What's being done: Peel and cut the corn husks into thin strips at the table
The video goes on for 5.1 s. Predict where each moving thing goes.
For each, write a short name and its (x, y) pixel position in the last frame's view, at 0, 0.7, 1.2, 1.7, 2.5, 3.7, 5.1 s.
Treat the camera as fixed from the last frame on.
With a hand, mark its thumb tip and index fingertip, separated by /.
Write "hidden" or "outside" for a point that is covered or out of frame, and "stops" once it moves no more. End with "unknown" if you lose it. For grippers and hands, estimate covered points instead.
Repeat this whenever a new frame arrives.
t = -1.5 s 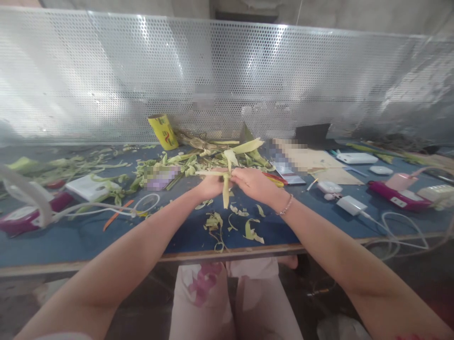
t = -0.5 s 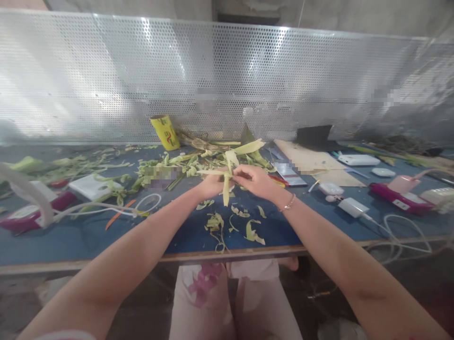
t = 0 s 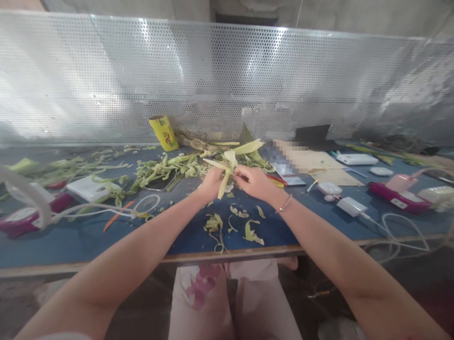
pale yellow-green corn husk strips: (228, 173) (234, 167) (234, 167) (234, 167) (234, 167) (226, 169) (229, 175)
left hand: (232, 176)/(232, 177) (233, 169)/(228, 174) (234, 171)/(230, 173) (236, 171)/(231, 172) (235, 176)/(232, 171) (221, 159)/(223, 166) (228, 180)/(233, 177)
right hand: (235, 178)/(238, 182) (240, 172)/(239, 174) (237, 171)/(238, 175) (236, 172)/(239, 175) (248, 156)/(245, 161) (235, 169)/(238, 168) (230, 178)/(229, 176)

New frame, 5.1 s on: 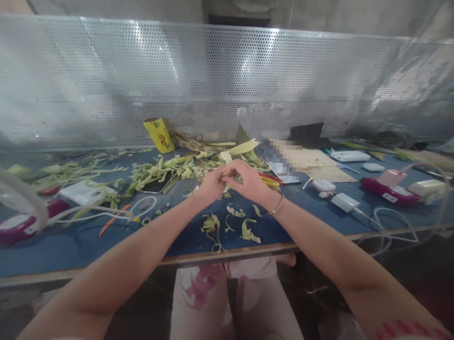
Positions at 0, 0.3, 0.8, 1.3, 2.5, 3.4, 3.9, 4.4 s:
pale yellow-green corn husk strips: (224, 176) (224, 170) (222, 170) (220, 173) (227, 170) (221, 167) (221, 169) (222, 172)
left hand: (224, 181)/(229, 178) (225, 173)/(227, 173) (228, 172)/(227, 170) (226, 166)/(230, 172) (214, 162)/(224, 168) (223, 166)/(222, 174) unknown
right hand: (225, 178)/(224, 176) (229, 173)/(227, 175) (232, 175)/(224, 173) (240, 166)/(230, 161) (234, 172)/(230, 165) (224, 182)/(223, 170) (218, 189)/(214, 188) (232, 174)/(226, 177)

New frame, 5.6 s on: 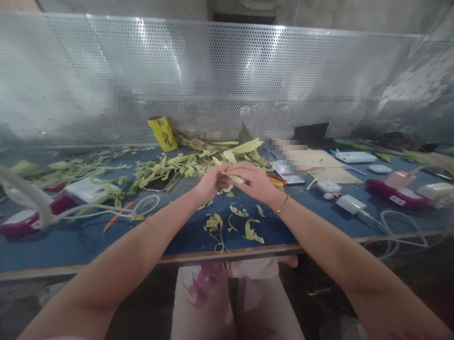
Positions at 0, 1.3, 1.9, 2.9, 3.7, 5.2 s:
pale yellow-green corn husk strips: (233, 178) (229, 166) (226, 169) (232, 168) (231, 174) (231, 170)
right hand: (232, 180)/(224, 177) (234, 164)/(236, 168) (229, 172)/(224, 172) (228, 172)/(229, 158) (233, 166)/(229, 166) (242, 169)/(228, 168)

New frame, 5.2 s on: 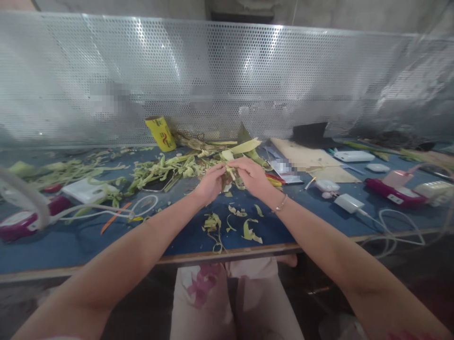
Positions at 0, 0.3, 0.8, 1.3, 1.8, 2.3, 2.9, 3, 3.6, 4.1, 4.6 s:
pale yellow-green corn husk strips: (229, 170) (228, 167) (232, 166) (233, 166) (233, 165) (230, 165) (236, 170) (236, 170) (240, 172) stops
left hand: (229, 168)/(229, 169) (230, 167)/(231, 165) (231, 166)/(226, 168) (232, 168)/(231, 169) (233, 169)/(230, 170) (232, 170)/(228, 172) (232, 175)/(230, 176) (233, 176)/(230, 177) (234, 180)/(234, 183) (237, 171)/(236, 182) (240, 179)/(228, 186)
right hand: (240, 169)/(226, 168) (229, 170)/(224, 162) (230, 169)/(226, 161) (233, 169)/(225, 162) (233, 170)/(229, 153) (231, 171)/(230, 153) (240, 161)/(244, 168) (242, 160)/(245, 167) (248, 156)/(249, 163) stops

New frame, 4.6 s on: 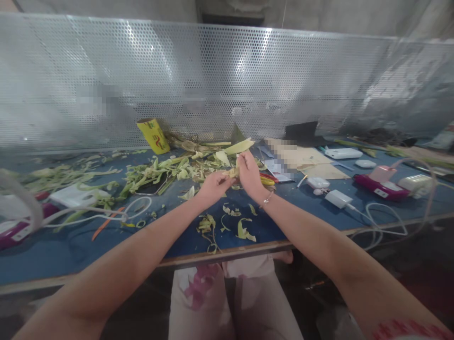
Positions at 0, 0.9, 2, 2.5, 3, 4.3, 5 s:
pale yellow-green corn husk strips: (233, 173) (226, 173) (227, 171) (225, 175) (225, 173) (228, 172) (220, 174)
left hand: (233, 180)/(222, 187) (220, 163)/(219, 177) (217, 160)/(217, 169) (222, 163)/(220, 174) (218, 165)/(218, 176) (219, 166)/(219, 172) (215, 163)/(213, 172)
right hand: (240, 156)/(240, 162) (234, 160)/(233, 165) (236, 157)/(236, 163) (228, 165)/(226, 167) (230, 163)/(229, 167) (234, 157)/(234, 164) (218, 176)/(220, 169)

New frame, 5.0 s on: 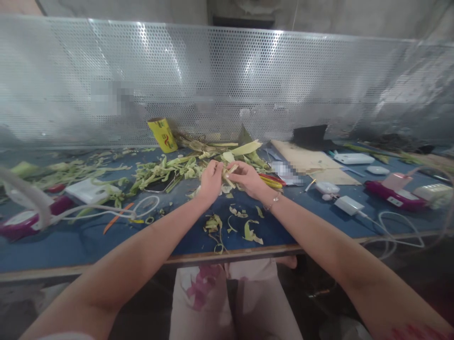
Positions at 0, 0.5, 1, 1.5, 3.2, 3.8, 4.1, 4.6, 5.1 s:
pale yellow-green corn husk strips: (228, 174) (229, 175) (228, 176) (229, 175) (237, 174) (239, 171) (240, 171) (239, 172) (234, 170)
left hand: (223, 163)/(221, 172) (223, 166)/(221, 175) (224, 166)/(223, 172) (230, 164)/(228, 171) (229, 164)/(228, 171) (236, 167)/(232, 179) (238, 171)/(236, 183) (239, 175)/(232, 186) (230, 170)/(225, 180)
right hand: (226, 176)/(228, 170) (227, 183)/(229, 174) (228, 176)/(232, 175) (231, 168)/(237, 180) (242, 155)/(245, 169) (241, 157)/(244, 171) (242, 155)/(242, 169) (243, 154)/(243, 168) (234, 164)/(237, 169)

